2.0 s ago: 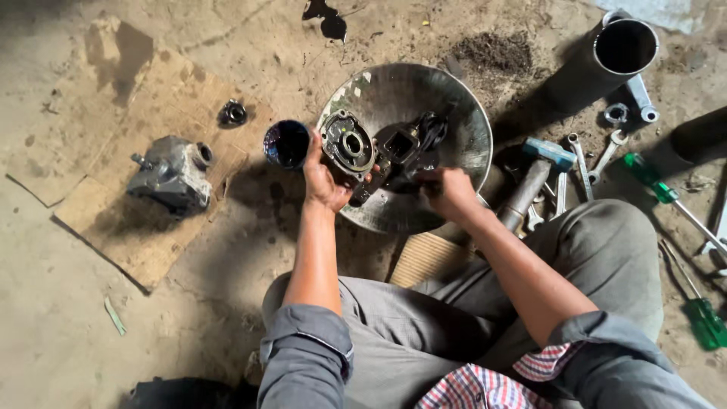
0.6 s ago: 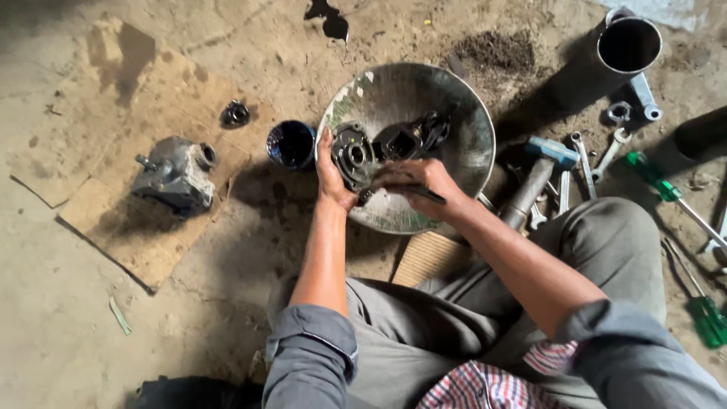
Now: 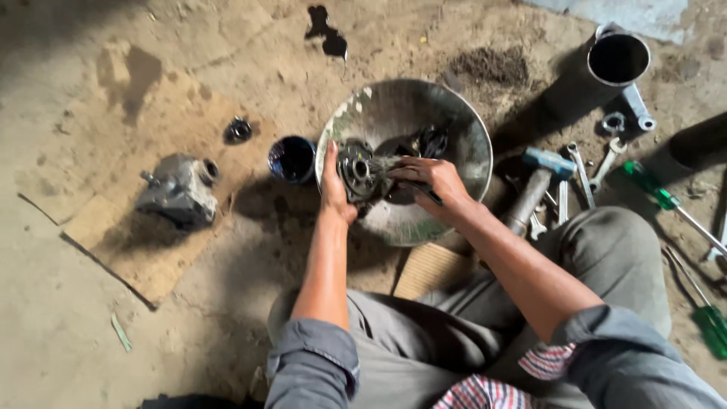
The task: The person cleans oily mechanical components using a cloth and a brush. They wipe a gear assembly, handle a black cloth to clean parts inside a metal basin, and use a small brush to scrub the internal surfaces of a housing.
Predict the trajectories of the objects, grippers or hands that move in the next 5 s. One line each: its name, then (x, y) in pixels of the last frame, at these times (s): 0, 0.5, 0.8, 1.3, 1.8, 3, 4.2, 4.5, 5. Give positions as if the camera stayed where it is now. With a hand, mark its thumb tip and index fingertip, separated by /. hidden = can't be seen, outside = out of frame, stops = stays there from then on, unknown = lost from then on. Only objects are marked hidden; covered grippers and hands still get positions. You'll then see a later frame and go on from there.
black-handled cleaning brush: (411, 182) (415, 185) (437, 185) (416, 166) (411, 165) (423, 184) (406, 159) (388, 160) (436, 163)
left hand: (327, 141)/(358, 140) (337, 144)/(364, 144) (323, 141)/(367, 147) (335, 139)/(367, 145) (341, 140)/(369, 146) (329, 138)/(363, 143) (335, 141)/(377, 148) (341, 142)/(377, 156) (327, 144)/(365, 150)
right hand: (419, 197)/(390, 177) (410, 193)/(394, 177) (433, 183)/(435, 164) (396, 174)/(412, 151) (402, 166)/(412, 146) (409, 189)/(401, 173) (386, 159)/(388, 138) (384, 168)/(382, 150) (432, 169)/(436, 149)

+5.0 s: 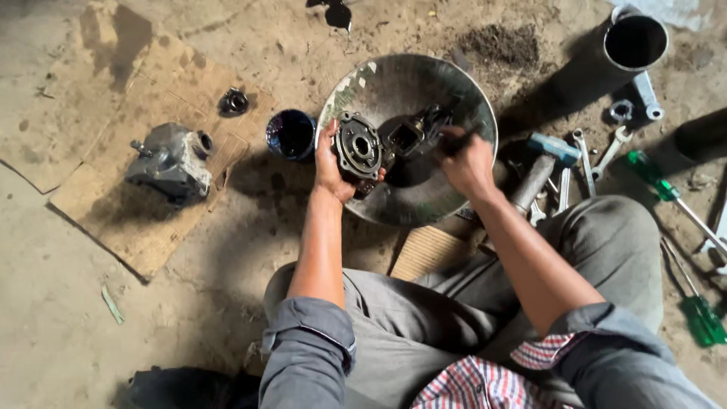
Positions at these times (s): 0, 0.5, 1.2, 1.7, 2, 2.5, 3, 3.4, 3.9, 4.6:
round metal housing cover: (359, 147) (365, 154) (375, 160) (364, 145) (382, 159) (377, 152) (370, 143) (366, 135) (371, 144) (371, 146)
black-handled cleaning brush: (441, 148) (414, 144) (428, 131) (432, 169) (422, 129) (428, 122) (429, 128) (441, 160) (427, 169) (428, 162)
left hand: (330, 123)/(369, 131) (338, 124)/(377, 132) (351, 133)/(379, 138) (328, 121)/(379, 127) (348, 121)/(391, 137) (350, 122)/(387, 133) (347, 125)/(365, 121) (340, 118)/(371, 124) (342, 126)/(366, 126) (343, 126)/(364, 123)
right hand: (436, 154)/(441, 133) (388, 150)/(383, 135) (402, 143)/(398, 127) (428, 175)/(432, 165) (402, 139)/(397, 123) (408, 130)/(407, 117) (405, 142)/(413, 130) (425, 160)/(436, 156) (416, 172)/(403, 152) (422, 182)/(412, 149)

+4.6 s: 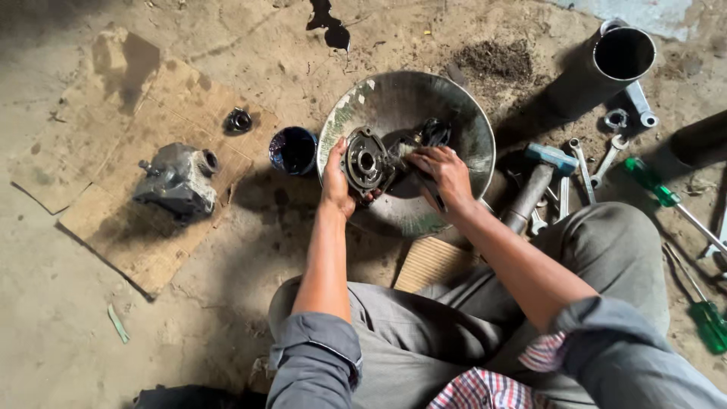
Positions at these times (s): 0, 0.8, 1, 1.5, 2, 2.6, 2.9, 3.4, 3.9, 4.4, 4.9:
round metal housing cover: (366, 160) (368, 166) (369, 166) (366, 150) (369, 148) (368, 146) (378, 150) (377, 147) (379, 151) (386, 152) (379, 150)
black-handled cleaning brush: (420, 174) (430, 191) (431, 177) (426, 163) (408, 145) (453, 172) stops
left hand: (338, 141)/(358, 138) (342, 141)/(377, 153) (343, 140)/(380, 154) (347, 140)/(365, 137) (357, 140)/(366, 127) (346, 140)/(367, 134) (361, 149)/(373, 139) (359, 143)/(376, 139) (362, 144)/(380, 142) (368, 148)/(380, 142) (356, 140)/(383, 146)
right hand: (417, 194)/(405, 162) (423, 190)/(410, 171) (426, 178)/(416, 157) (411, 167)/(415, 148) (406, 162)/(413, 148) (409, 155)/(417, 155) (392, 140)/(397, 141) (419, 139)/(414, 145) (394, 150)/(392, 138) (399, 151)/(401, 142) (448, 142)/(442, 145)

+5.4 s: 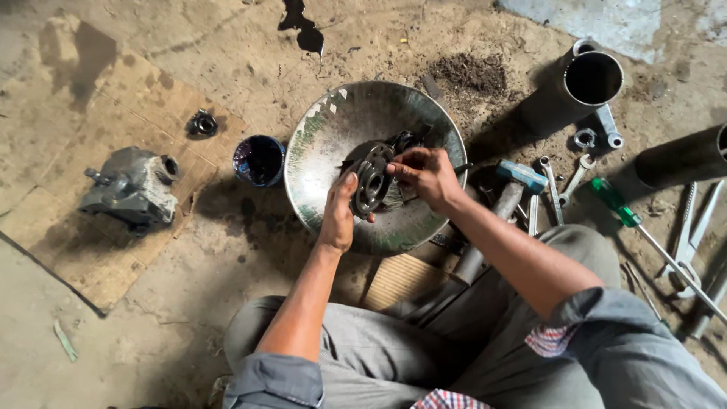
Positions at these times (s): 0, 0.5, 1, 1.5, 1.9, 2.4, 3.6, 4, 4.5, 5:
round metal housing cover: (371, 181) (374, 175) (373, 178) (371, 174) (373, 173) (371, 173) (379, 177) (389, 180) (376, 173) (342, 159)
left hand: (349, 175)/(371, 164) (353, 176)/(368, 160) (350, 175)/(366, 161) (349, 181)/(363, 164) (354, 179)/(363, 158) (350, 179)/(363, 160) (356, 180)/(370, 162) (378, 191)/(385, 168) (353, 172)/(374, 160) (316, 159)/(338, 151)
right hand: (390, 168)/(394, 166) (402, 174)/(397, 163) (392, 178)/(387, 165) (396, 178)/(389, 158) (395, 188)/(382, 158) (397, 180)/(392, 167) (406, 174)/(404, 160) (402, 175)/(406, 168) (443, 192)/(444, 168) (506, 96)/(501, 98)

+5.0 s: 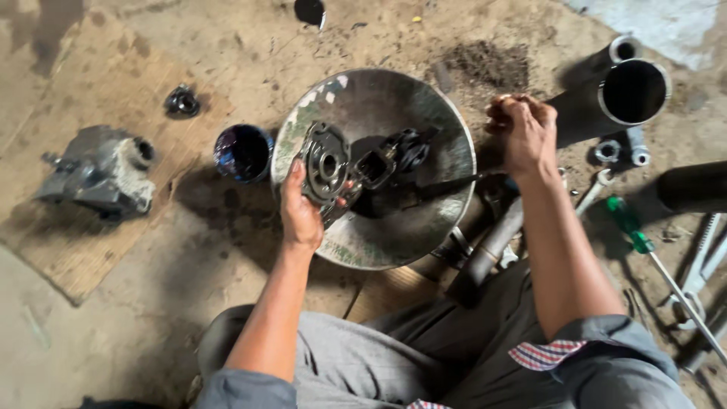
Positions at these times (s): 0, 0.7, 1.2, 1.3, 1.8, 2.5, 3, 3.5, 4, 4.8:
round metal housing cover: (325, 165) (328, 169) (329, 171) (328, 171) (329, 172) (317, 157) (320, 165) (316, 165) (314, 172) (317, 185)
black-handled cleaning brush: (434, 190) (434, 190) (434, 190) (434, 190) (434, 190) (416, 200) (384, 253) (318, 280) (320, 259) (293, 289)
left hand: (296, 165)/(321, 155) (298, 170)/(323, 159) (300, 172)/(324, 161) (300, 171)/(324, 161) (300, 171)/(324, 160) (275, 156)/(319, 144) (275, 161)/(323, 153) (285, 161)/(312, 149) stops
right hand: (508, 102)/(503, 104) (503, 106)/(504, 101) (500, 91)/(490, 98) (502, 95)/(491, 96) (506, 92)/(494, 100) (453, 184)/(482, 155) (407, 210)/(411, 200) (369, 186)/(373, 184) (366, 188)/(373, 185) (341, 215)/(332, 202)

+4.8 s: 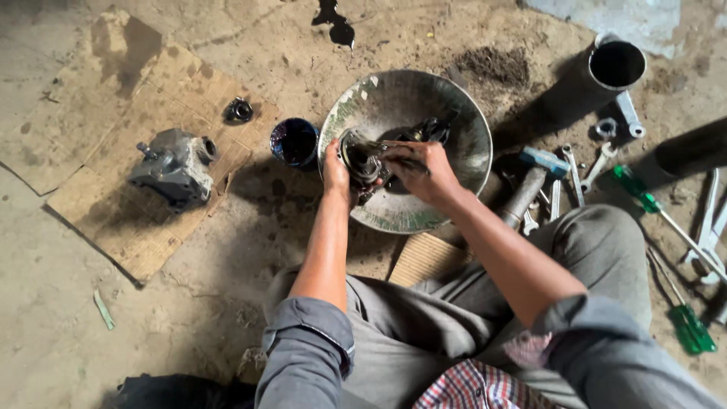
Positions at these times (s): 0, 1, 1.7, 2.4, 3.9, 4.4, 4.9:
black-handled cleaning brush: (392, 157) (413, 153) (444, 175) (406, 150) (397, 172) (433, 164) (413, 150)
left hand: (334, 136)/(365, 142) (343, 133)/(362, 132) (338, 130)/(371, 140) (347, 129)/(372, 137) (349, 137)/(366, 137) (344, 132)/(370, 142) (346, 132)/(366, 134)
right hand: (388, 169)/(381, 158) (404, 163)/(397, 153) (443, 177)/(442, 166) (394, 154)/(396, 146) (403, 184)/(391, 171) (421, 175)/(423, 164) (406, 162)/(411, 154)

